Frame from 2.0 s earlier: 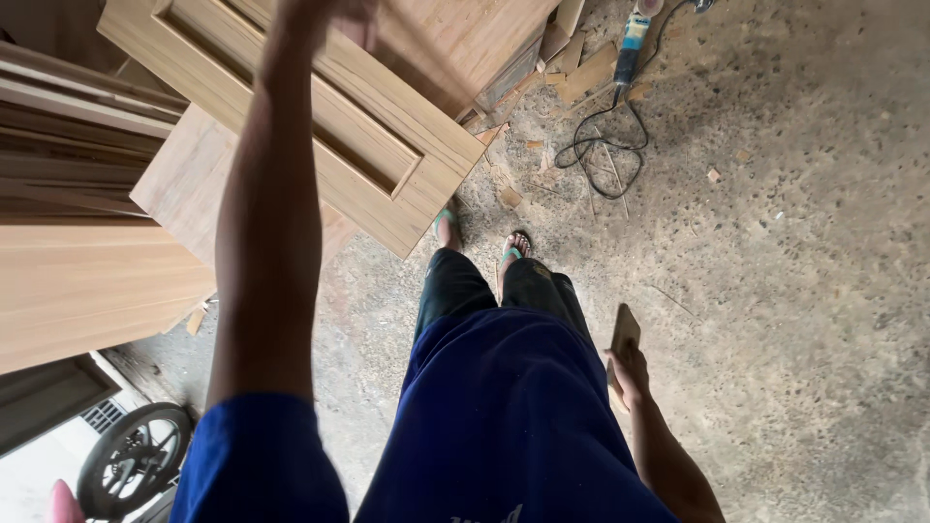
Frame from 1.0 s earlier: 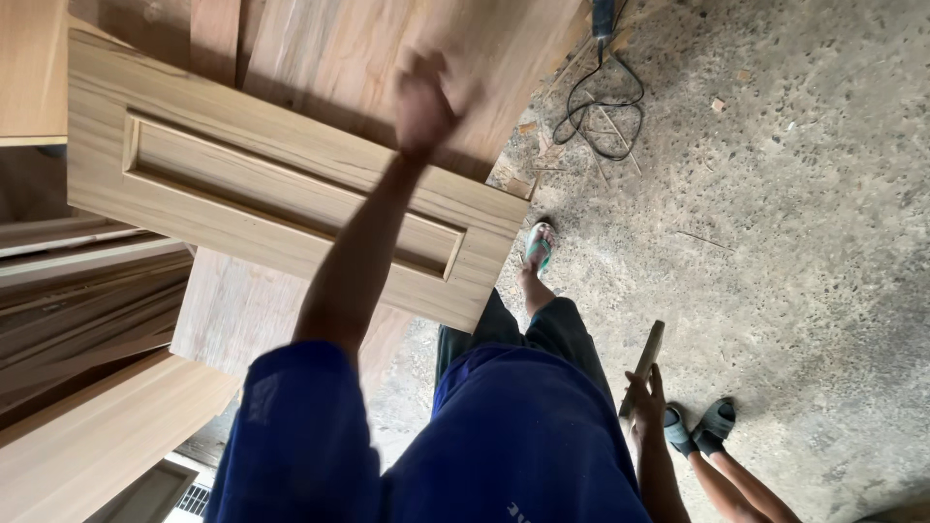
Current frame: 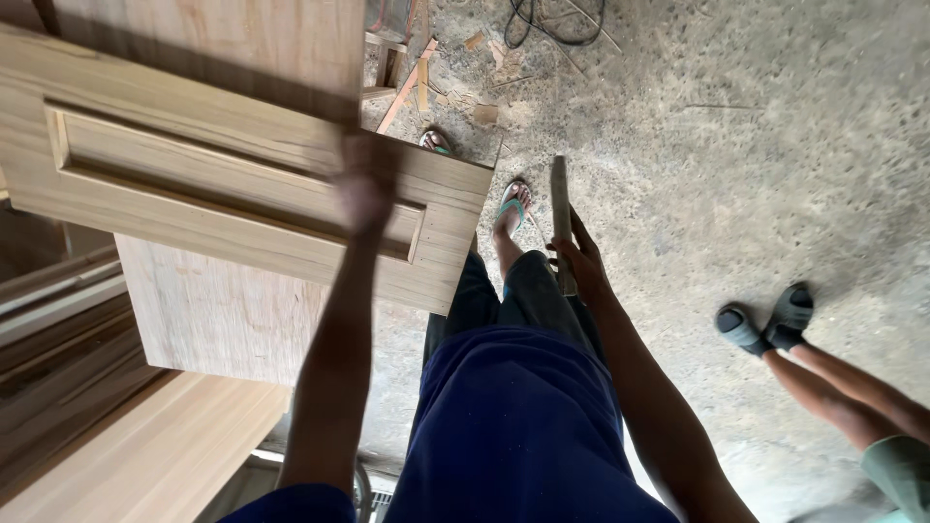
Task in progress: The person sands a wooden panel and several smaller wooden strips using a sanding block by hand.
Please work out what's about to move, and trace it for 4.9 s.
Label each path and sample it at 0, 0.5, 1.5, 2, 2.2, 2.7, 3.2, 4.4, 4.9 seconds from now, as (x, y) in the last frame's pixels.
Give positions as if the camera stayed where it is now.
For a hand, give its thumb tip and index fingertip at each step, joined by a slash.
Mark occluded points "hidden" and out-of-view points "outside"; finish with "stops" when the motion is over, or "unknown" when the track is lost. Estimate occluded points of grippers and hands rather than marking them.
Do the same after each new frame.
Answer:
wooden door panel with rectangular moulding: (240, 177) (247, 184) (250, 183) (246, 182) (248, 184) (252, 186) (249, 185) (298, 188) (251, 185)
rectangular sanding block: (562, 225) (507, 191) (508, 176) (493, 164) (463, 129) (456, 129) (465, 123) (519, 185) (508, 235)
left hand: (402, 169)/(374, 153) (285, 150)/(224, 156) (282, 140)/(224, 150) (281, 144)/(220, 154) (285, 145)/(225, 155) (287, 146)/(226, 156) (285, 147)/(220, 155) (408, 186)/(382, 140) (329, 219)/(255, 237)
right hand: (552, 239)/(567, 208) (508, 222)/(521, 163) (509, 185)/(503, 142) (493, 178)/(493, 147) (469, 146)/(464, 104) (458, 142)/(453, 107) (469, 133)/(462, 99) (514, 204)/(510, 156) (499, 242)/(520, 196)

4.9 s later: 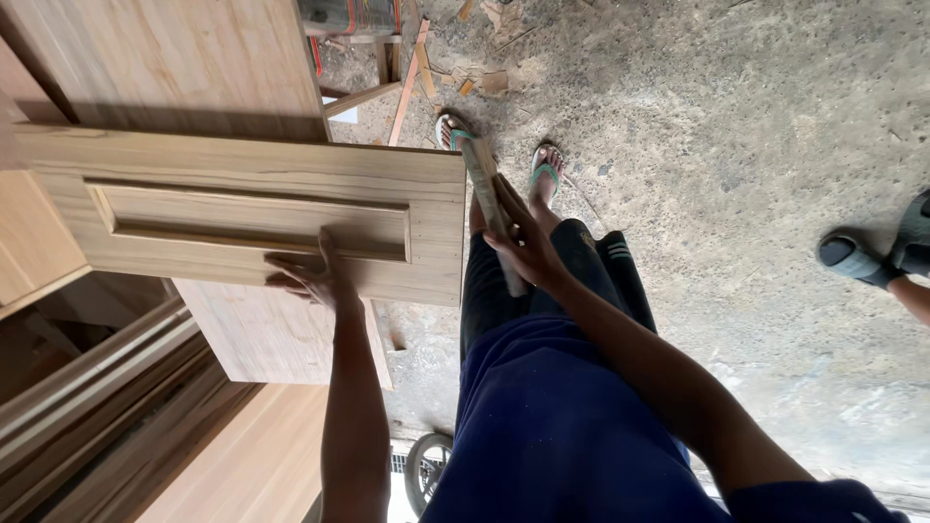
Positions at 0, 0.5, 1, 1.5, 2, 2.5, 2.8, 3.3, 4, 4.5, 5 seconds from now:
wooden door panel with rectangular moulding: (250, 215) (245, 223) (240, 216) (238, 208) (246, 219) (286, 195) (319, 185) (320, 181) (329, 175) (332, 175) (324, 179)
rectangular sanding block: (494, 214) (475, 129) (462, 106) (482, 120) (587, 125) (654, 264) (587, 240) (487, 258) (518, 260) (513, 264) (540, 243)
left hand: (325, 232)/(267, 261) (320, 234)/(262, 262) (323, 227)/(260, 255) (324, 227)/(261, 256) (386, 292)/(322, 246) (405, 259)/(404, 207) (429, 240)/(407, 184) (369, 255)/(328, 202) stops
right hand: (486, 222)/(498, 169) (474, 144)/(452, 96) (447, 134)/(428, 98) (457, 151)/(438, 109) (576, 142)/(577, 107) (643, 264)/(659, 242) (582, 244)/(610, 213) (486, 263)/(515, 239) (505, 263)/(537, 239) (493, 261)/(535, 235) (489, 243)/(545, 223)

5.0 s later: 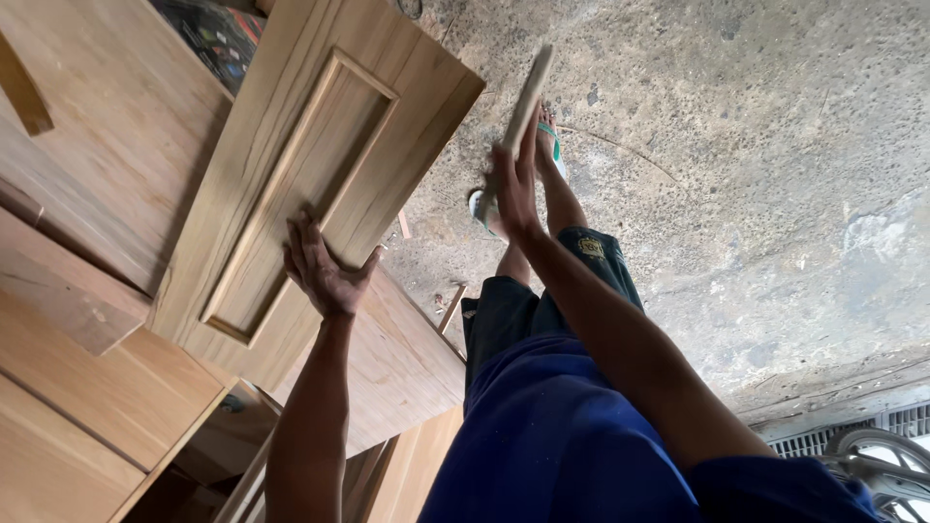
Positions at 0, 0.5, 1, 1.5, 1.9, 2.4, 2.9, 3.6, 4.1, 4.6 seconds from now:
wooden door panel with rectangular moulding: (301, 196) (294, 202) (280, 214) (271, 227) (277, 232) (292, 240) (286, 239) (281, 239) (285, 228) (310, 211)
rectangular sanding block: (519, 128) (483, 111) (471, 132) (553, 11) (457, 24) outside outside outside outside (116, 73)
left hand: (383, 249)/(316, 220) (380, 251)/(312, 222) (379, 251)/(307, 221) (380, 245)/(301, 214) (392, 226)/(298, 224) (388, 234)/(297, 220) (388, 234)/(297, 218) (390, 233)/(297, 222) (397, 199)/(402, 209) (370, 183)/(401, 177)
right hand: (468, 157)/(514, 109) (460, 170)/(472, 127) (479, 168)/(487, 145) (554, 81)/outside (500, 42)/(428, 34) (493, 4)/outside outside (448, 1)/(385, 3) (226, 40)/outside (180, 204)/(117, 200)

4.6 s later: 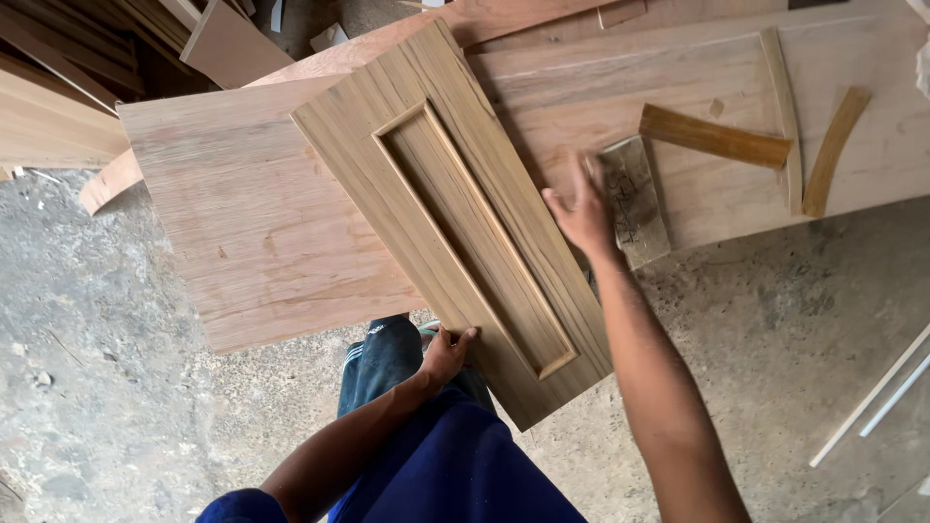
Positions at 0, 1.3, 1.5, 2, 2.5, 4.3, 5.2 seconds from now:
wooden door panel with rectangular moulding: (472, 240) (697, 329) (504, 266) (449, 164) (471, 168) (489, 234) (489, 234)
wide wood veneer strip: (715, 137) (715, 137) (715, 137) (715, 137) (715, 137) (759, 156) (776, 296)
left hand: (480, 328)/(468, 338) (691, 266)/(626, 229) (614, 246)/(554, 195) (530, 140)/(483, 98) (537, 127)/(515, 104) (691, 154)/(684, 142) (672, 386)/(665, 372)
right hand: (547, 193)/(578, 149) (744, 426)/(732, 407) (544, 373)/(523, 364) (452, 323)/(428, 321) (517, 360)/(557, 364) (611, 458)/(609, 450) (750, 367)/(742, 361)

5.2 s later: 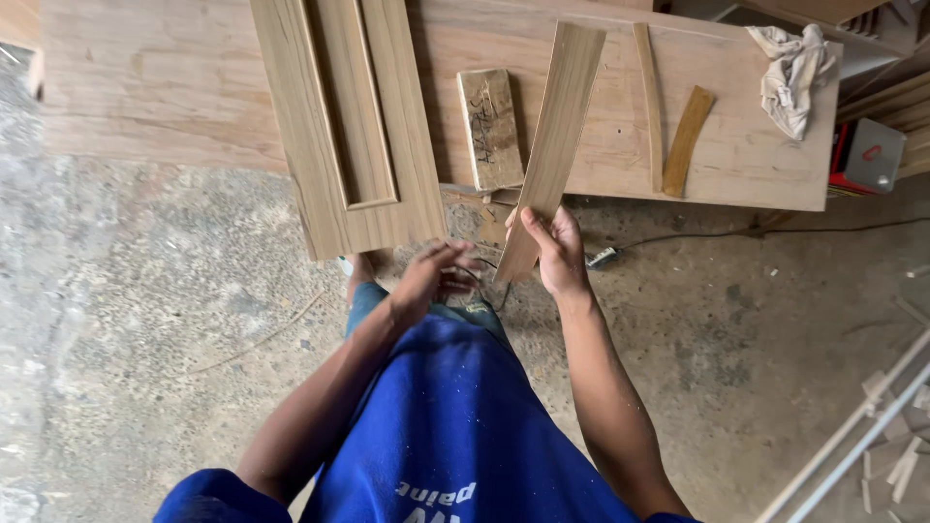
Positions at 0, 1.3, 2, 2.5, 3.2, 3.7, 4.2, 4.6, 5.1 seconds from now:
wide wood veneer strip: (554, 148) (367, 273) (368, 266) (373, 265) (388, 262) stops
left hand: (467, 246)/(473, 248) (327, 267)/(324, 266) (324, 261)/(322, 263) (319, 266)/(316, 267) (323, 268)/(319, 266) (315, 270)/(313, 269) (315, 271)/(315, 270) (320, 272)/(323, 264) (335, 268)/(337, 266)
right hand: (524, 213)/(524, 215) (424, 267)/(414, 264) (423, 261)/(413, 260) (446, 258)/(431, 254) (464, 255)/(454, 250) (462, 253)/(453, 244) (436, 238)/(433, 247) (432, 235)/(430, 247) (433, 231)/(428, 248)

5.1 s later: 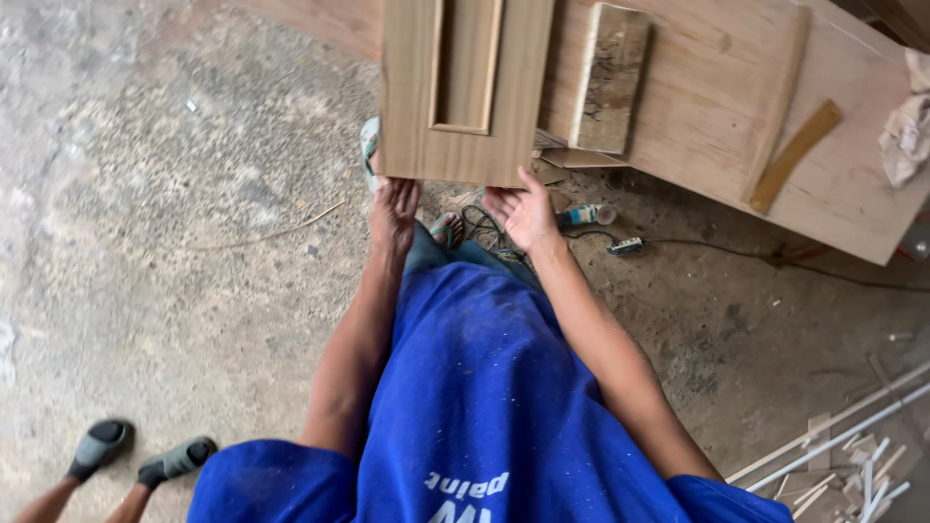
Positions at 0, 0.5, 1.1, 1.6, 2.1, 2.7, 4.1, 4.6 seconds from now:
wooden door panel with rectangular moulding: (469, 29) (469, 29) (469, 29) (469, 29) outside outside outside (491, 5)
rectangular sanding block: (610, 78) (610, 78) (612, 62) (458, 143) (419, 263) (486, 213) (495, 212) (431, 216)
left hand: (393, 177)/(394, 176) (350, 253)/(346, 256) (459, 146)/(455, 133) (469, 109)/(486, 79) (482, 55)/(507, 9) (504, 44)/(531, 5) (499, 49)/(527, 9) (503, 51)/(532, 13)
right hand: (523, 167)/(503, 184) (588, 124)/(646, 109) (576, 108)/(652, 65) (459, 118)/(478, 114) (409, 237)/(431, 264) (488, 198)/(495, 213) (487, 200)/(490, 212) (446, 203)/(448, 215)

